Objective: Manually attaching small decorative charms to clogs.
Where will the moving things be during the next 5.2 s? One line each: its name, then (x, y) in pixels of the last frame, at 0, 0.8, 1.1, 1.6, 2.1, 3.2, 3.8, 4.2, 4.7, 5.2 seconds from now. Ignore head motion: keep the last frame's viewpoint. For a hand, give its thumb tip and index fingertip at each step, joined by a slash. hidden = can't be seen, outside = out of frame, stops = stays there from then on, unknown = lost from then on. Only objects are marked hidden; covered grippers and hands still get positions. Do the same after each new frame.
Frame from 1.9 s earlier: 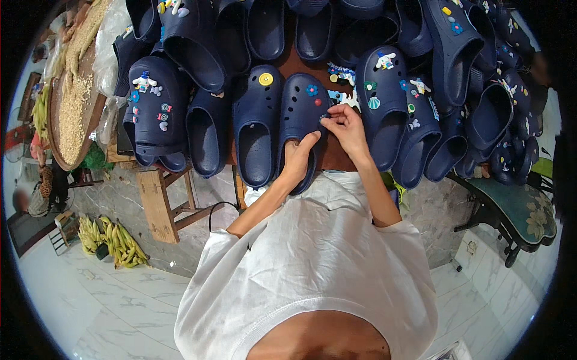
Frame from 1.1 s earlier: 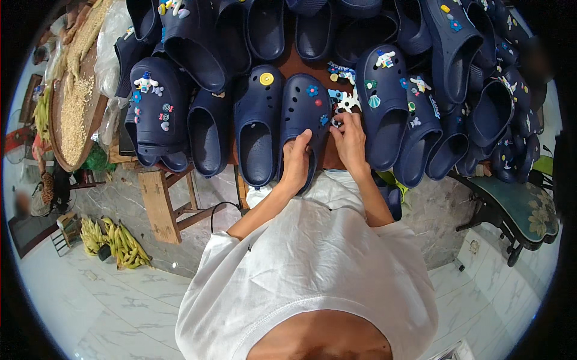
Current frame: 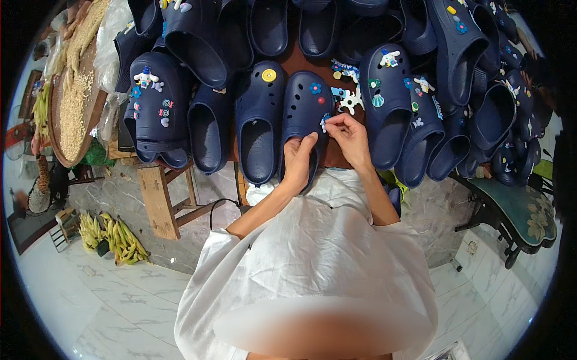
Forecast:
left hand: (313, 134)/(314, 131) (312, 131)/(311, 137) (314, 134)/(314, 130) (314, 137)/(314, 134) (313, 141)/(316, 140) (313, 142)/(316, 145) (282, 127)/(303, 123) (287, 114)/(306, 104) (306, 127)/(310, 113) (319, 139)/(324, 144)
right hand: (327, 126)/(327, 123) (338, 132)/(337, 122) (340, 115)/(343, 105) (330, 137)/(326, 131) (324, 135)/(324, 132) (321, 139)/(321, 133) (339, 118)/(339, 107) (338, 113)/(341, 104) (339, 104)/(341, 98) (325, 101)/(325, 96)

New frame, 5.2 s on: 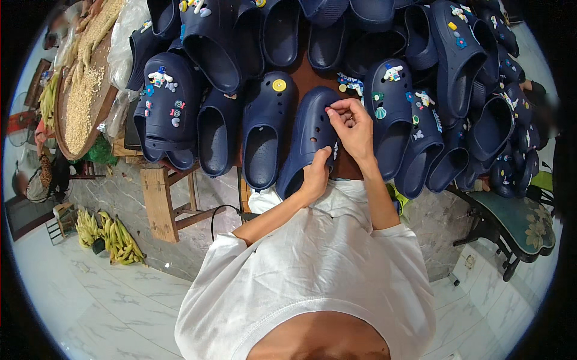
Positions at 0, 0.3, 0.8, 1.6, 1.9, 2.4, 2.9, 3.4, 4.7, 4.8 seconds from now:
small round red charm: (327, 109) (329, 110) (328, 112) (305, 106) (307, 105) (311, 105) (331, 109) (333, 110) (307, 102) (305, 102)
pink candy-shaped charm: hidden hidden hidden hidden hidden hidden (328, 121) (328, 121) (301, 112) (300, 112)
left hand: (323, 148)/(328, 153) (329, 150)/(330, 152) (329, 153)/(331, 159) (305, 140)/(309, 130) (304, 139)/(310, 131) (299, 137)/(309, 128) (320, 145)/(325, 137) (323, 149)/(330, 145) (305, 146)/(309, 135) (302, 145)/(307, 133)
right hand: (331, 111)/(331, 107) (332, 110)/(335, 103) (328, 111)/(328, 90) (346, 137)/(351, 122) (345, 128)/(345, 113) (344, 118)/(345, 115) (334, 120)/(331, 114) (332, 119)/(336, 117) (358, 131)/(356, 121) (356, 133)/(355, 121)

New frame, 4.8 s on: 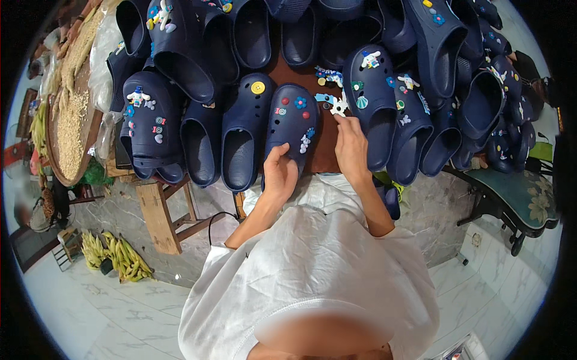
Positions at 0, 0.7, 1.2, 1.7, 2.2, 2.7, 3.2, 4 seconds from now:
navy clog with blue flower and red charms: (289, 135) (295, 136) (295, 137) (291, 139) (287, 142) (287, 141) (287, 142) (296, 147)
small round red charm: (285, 101) (294, 103) (306, 101) (303, 104) (300, 106) (304, 107) (309, 109) (316, 113)
pink candy-shaped charm: (280, 112) (290, 112) (302, 111) (299, 114) (295, 117) (297, 118) (301, 120) (308, 122)
small round pale blue charm: hidden hidden (306, 122) (303, 123) (290, 128) (291, 130) (294, 131) (299, 133)
left hand: (286, 145)/(291, 132) (283, 139)/(296, 127) (294, 140)/(304, 128) unknown
right hand: (341, 126)/(338, 114) (332, 115)/(332, 108) (308, 124)/(307, 116) (307, 126)/(306, 118) (295, 133)/(294, 126) (295, 128)/(299, 119) (298, 127)/(302, 122) (305, 135)/(307, 130)

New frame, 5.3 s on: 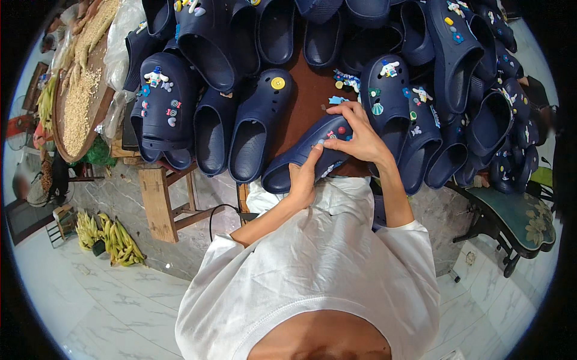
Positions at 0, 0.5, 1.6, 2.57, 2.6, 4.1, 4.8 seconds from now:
navy clog with blue flower and red charms: (310, 153) (305, 153) (303, 138) (308, 136) (308, 136) (311, 138) (305, 138)
small round red charm: (342, 130) (338, 130) (307, 104) (332, 110) (332, 110) (335, 107) (330, 104)
pink candy-shaped charm: (332, 136) (326, 136) (300, 112) (321, 118) (321, 118) (327, 115) (322, 111)
small round pale blue charm: (321, 142) (316, 143) (294, 121) hidden hidden (319, 121) (315, 119)
left hand: (320, 146)/(319, 144) (314, 148)/(315, 144) (283, 137)/(291, 136) (299, 135)/(310, 135) (300, 135)/(311, 135) (304, 128)/(312, 128) (316, 140)/(319, 138)
right hand: (327, 143)/(330, 112) (324, 142)/(327, 115) (341, 96)/(340, 87) (320, 140)/(314, 134) (320, 140)/(315, 134) (325, 140)/(323, 125) (329, 136)/(327, 125)

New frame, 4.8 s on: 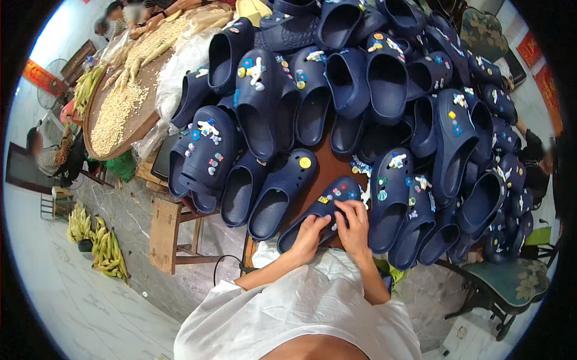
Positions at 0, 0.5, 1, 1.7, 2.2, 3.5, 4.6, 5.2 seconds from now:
navy clog with blue flower and red charms: (319, 212) (313, 191) (304, 70) (290, 52) (301, 67) stops
navy clog with yellow button charm: (282, 193) (282, 193) (282, 193) (282, 193) (282, 193) (302, 205) stops
small blue and white charm: hidden (333, 198) (323, 56) hidden hidden hidden hidden hidden
small lavender charm: hidden (326, 205) (320, 63) hidden hidden hidden hidden hidden
small round red charm: (343, 186) (332, 147) (295, 25) hidden hidden hidden hidden hidden
pink candy-shaped charm: (336, 192) (322, 155) (291, 33) hidden hidden hidden hidden hidden
small round pale blue charm: (329, 197) (312, 164) (288, 41) hidden hidden hidden hidden hidden
small yellow and black charm: (323, 200) (303, 168) (282, 48) hidden hidden hidden hidden hidden
left hand: (327, 215)/(329, 214) (305, 193)/(310, 189) (296, 53)/(302, 46) (297, 30)/(296, 29) (307, 195)/(309, 185) (305, 211)/(310, 206) (303, 205)/(308, 205) (303, 201)/(305, 206)
right hand: (338, 213)/(338, 204) (355, 222)/(355, 216) (348, 227)/(346, 221) (343, 229)/(341, 223) (333, 223)/(329, 217) (342, 212)/(362, 196) (371, 214)/(388, 205) (375, 212)/(381, 213)

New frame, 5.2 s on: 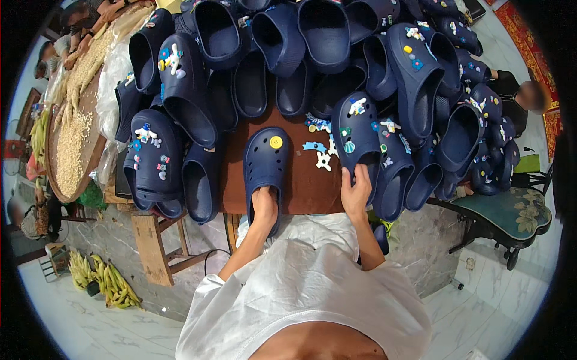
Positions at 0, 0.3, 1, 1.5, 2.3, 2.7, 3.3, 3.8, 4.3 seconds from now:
navy clog with seashell and white dog charms: (357, 148) (357, 137) (373, 21) (365, 42) stops
white cartoon dog charm: (324, 160) (324, 160) (324, 160) (324, 160) (324, 160) (321, 162) (317, 164) (318, 165) (293, 174)
left hand: (267, 176)/(270, 180) (267, 178)/(271, 183) (269, 179)/(272, 183) (270, 180)/(273, 183) (268, 177)/(270, 174) (269, 181)/(271, 178) (271, 180)/(274, 178) (272, 181)/(274, 178) (274, 185)/(277, 182)
right hand: (345, 169)/(352, 169) (356, 170)/(360, 160) (364, 28)/(367, 29) (372, 72)/(377, 65) (316, 146)/(315, 132) (304, 141)/(299, 128) (324, 166)/(327, 159) (320, 173)/(326, 162) (305, 174)/(300, 172)

